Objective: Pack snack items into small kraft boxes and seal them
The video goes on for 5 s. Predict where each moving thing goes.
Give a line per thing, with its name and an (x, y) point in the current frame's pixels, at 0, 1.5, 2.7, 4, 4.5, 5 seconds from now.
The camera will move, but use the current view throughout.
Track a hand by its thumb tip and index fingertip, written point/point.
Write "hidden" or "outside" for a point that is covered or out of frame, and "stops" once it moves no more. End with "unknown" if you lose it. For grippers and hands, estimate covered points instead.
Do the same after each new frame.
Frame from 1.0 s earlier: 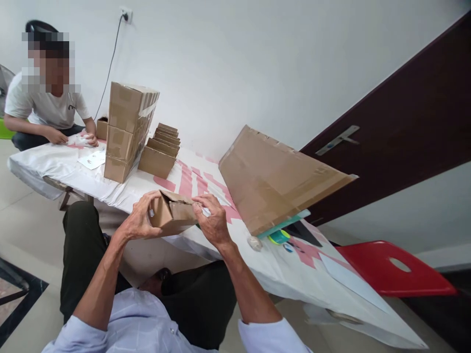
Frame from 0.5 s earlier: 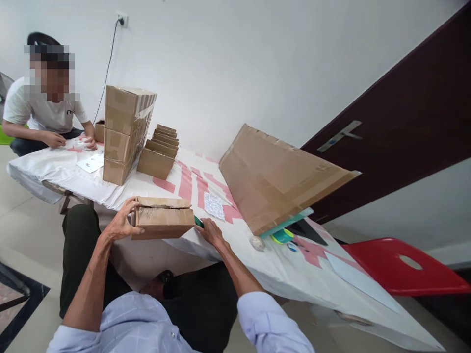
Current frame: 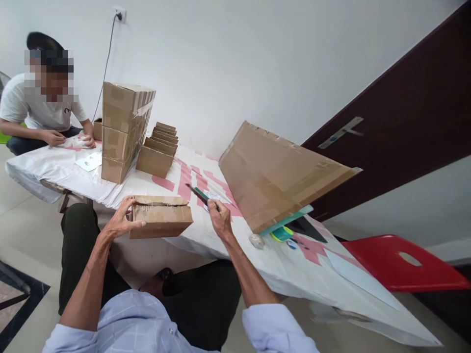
small kraft cardboard box: (160, 217) (161, 218) (159, 210) (159, 212) (159, 212) (153, 200)
green utility knife: (202, 196) (180, 201) hidden hidden (211, 223) (211, 223)
purple plastic packet: hidden hidden (159, 205) (154, 215) (155, 216) (175, 186)
left hand: (145, 223)/(142, 204) (143, 225)/(140, 202) (144, 226)/(137, 192) (144, 228)/(136, 191) (144, 228)/(136, 191) (138, 208)/(135, 177)
right hand: (208, 202)/(203, 206) (178, 198)/(179, 203) (180, 209)/(176, 204) (161, 221)/(164, 215) (163, 208)/(161, 211) (193, 178)/(192, 182)

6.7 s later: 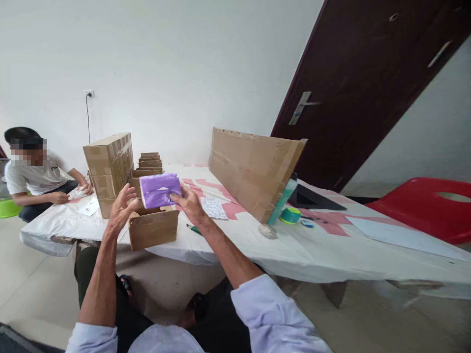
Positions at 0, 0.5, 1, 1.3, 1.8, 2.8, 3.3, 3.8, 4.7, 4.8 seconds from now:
small kraft cardboard box: (153, 224) (152, 222) (133, 226) (132, 217) (142, 206) (150, 190) stops
purple plastic packet: (160, 190) (188, 197) (158, 198) (156, 201) (163, 197) hidden hidden hidden hidden hidden
left hand: (136, 201)/(129, 184) (139, 231)/(136, 222) (116, 240)/(113, 229) (118, 230)/(114, 221) (128, 214)/(118, 205) (156, 203)/(154, 210) unknown
right hand: (169, 195)/(170, 185) (191, 202)/(198, 202) (163, 202)/(167, 198) (163, 207)/(163, 200) (191, 230)/(188, 225) (211, 236)/(209, 231) (212, 237)/(211, 231) (212, 238)/(210, 233) (209, 241)/(209, 238) (209, 241)/(209, 238)

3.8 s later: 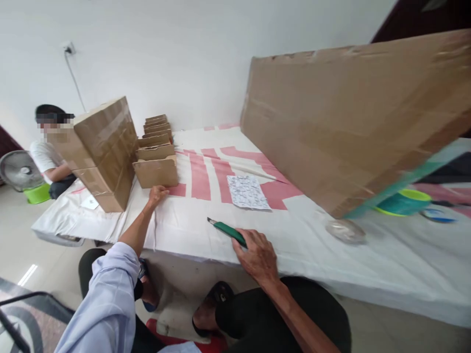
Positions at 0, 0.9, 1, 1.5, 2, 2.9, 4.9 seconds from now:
white sheet with a few stickers: (91, 203) (91, 203) (91, 203) (91, 203) (91, 203) hidden (119, 230)
left hand: (169, 187)/(166, 184) (191, 312)/(188, 302) (189, 309)/(186, 300) (169, 304)/(170, 292) (166, 304)/(167, 292) (175, 263)/(179, 253) (127, 243)/(120, 250)
right hand: (235, 238)/(234, 231) (231, 241)/(232, 235) (231, 241)/(232, 235) (231, 241)/(232, 235) (232, 242)/(233, 235) (218, 229)/(216, 225) unknown

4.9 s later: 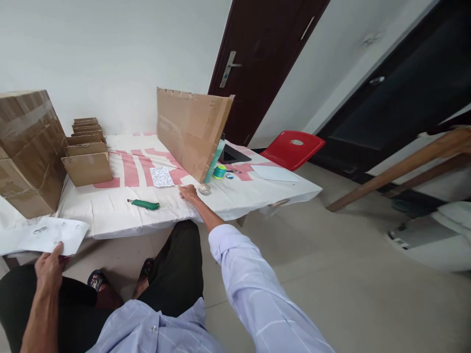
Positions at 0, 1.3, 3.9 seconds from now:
densely patterned sticker sheet: (162, 176) (161, 179) (25, 248)
white sheet with a few stickers: (52, 236) (109, 218) (113, 224)
left hand: (64, 241)/(55, 252) (104, 220)/(103, 230) (26, 256)/(28, 258)

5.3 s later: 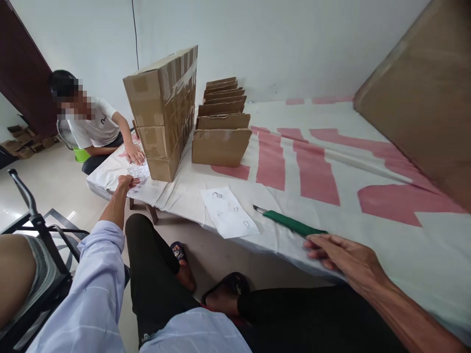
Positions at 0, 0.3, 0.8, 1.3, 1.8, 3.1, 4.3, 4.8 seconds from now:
green utility knife: (291, 224) (291, 224) (291, 224) (293, 218) (317, 212) (353, 236) stops
densely patterned sticker sheet: (138, 173) (139, 159) stops
white sheet with a few stickers: (229, 212) (229, 212) (229, 212) (229, 212) (227, 209) (227, 232) (216, 267) (225, 273)
left hand: (137, 170)/(136, 173) (144, 168)/(142, 172) (149, 178)/(149, 179) (187, 205)/(190, 201) (219, 224)/(212, 209) (213, 230)/(210, 237) (213, 251)/(210, 250) (218, 253)/(217, 250)
right hand: (305, 237)/(307, 241) (309, 237)/(312, 242) (316, 234)/(314, 237) (306, 228)/(306, 224) (313, 220)/(314, 216) (245, 249)/(249, 250) (232, 248)/(231, 247) (234, 248)/(224, 241)

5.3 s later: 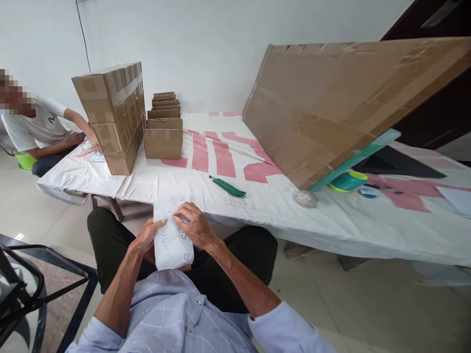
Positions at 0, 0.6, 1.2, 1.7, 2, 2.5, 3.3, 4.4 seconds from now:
white sheet with a few stickers: (173, 235) (171, 234) (163, 235) (160, 228) (162, 226) (164, 232) (166, 234) (166, 235)
left hand: (168, 222)/(169, 223) (167, 220)/(167, 223) (154, 218)/(156, 213) (154, 215)/(152, 210) (155, 214)/(152, 209) (159, 217)/(157, 208) (163, 219)/(161, 210) (162, 220)/(161, 212)
right hand: (175, 216)/(173, 219) (176, 215)/(176, 219) (176, 212)/(176, 218) (179, 211)/(178, 214) (179, 219)/(177, 214) (180, 223)/(173, 208) (179, 225)/(173, 228) (179, 221)/(176, 225)

